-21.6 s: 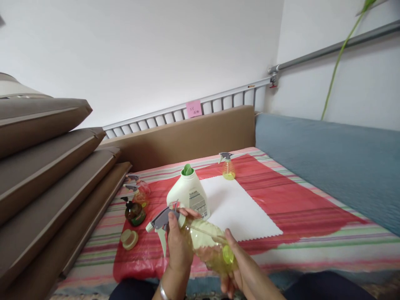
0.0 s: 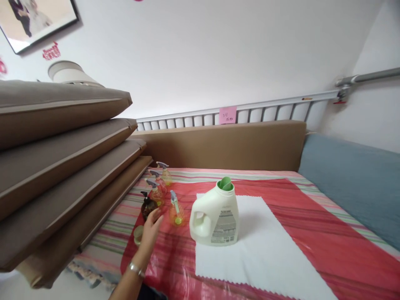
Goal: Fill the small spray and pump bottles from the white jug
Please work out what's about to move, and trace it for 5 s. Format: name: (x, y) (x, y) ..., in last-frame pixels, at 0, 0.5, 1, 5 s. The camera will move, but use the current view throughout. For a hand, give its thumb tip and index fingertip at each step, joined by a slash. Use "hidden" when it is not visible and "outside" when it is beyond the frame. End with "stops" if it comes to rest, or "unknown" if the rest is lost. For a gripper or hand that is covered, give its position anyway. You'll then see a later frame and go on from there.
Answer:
clear yellow spray bottle: (178, 215) (178, 215) (178, 215) (210, 291)
grey trigger spray head with tube: (174, 198) (174, 198) (174, 198) (149, 278)
left hand: (163, 215)/(160, 209) (190, 272)/(195, 285) (178, 249)/(189, 276) (177, 260)/(184, 278)

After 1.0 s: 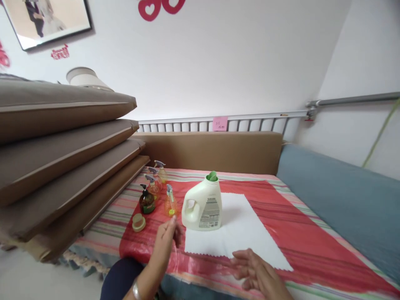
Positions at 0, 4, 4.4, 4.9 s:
clear yellow spray bottle: (171, 207) (197, 264) (202, 258) (209, 258)
grey trigger spray head with tube: (169, 192) (156, 226) (151, 218) (98, 220)
left hand: (175, 216)/(182, 236) (175, 216)/(179, 227) (165, 208)/(169, 216) (124, 204)/(126, 200)
right hand: (248, 248)/(235, 256) (213, 270)/(204, 244) (209, 275)/(216, 242) (217, 256)/(212, 243)

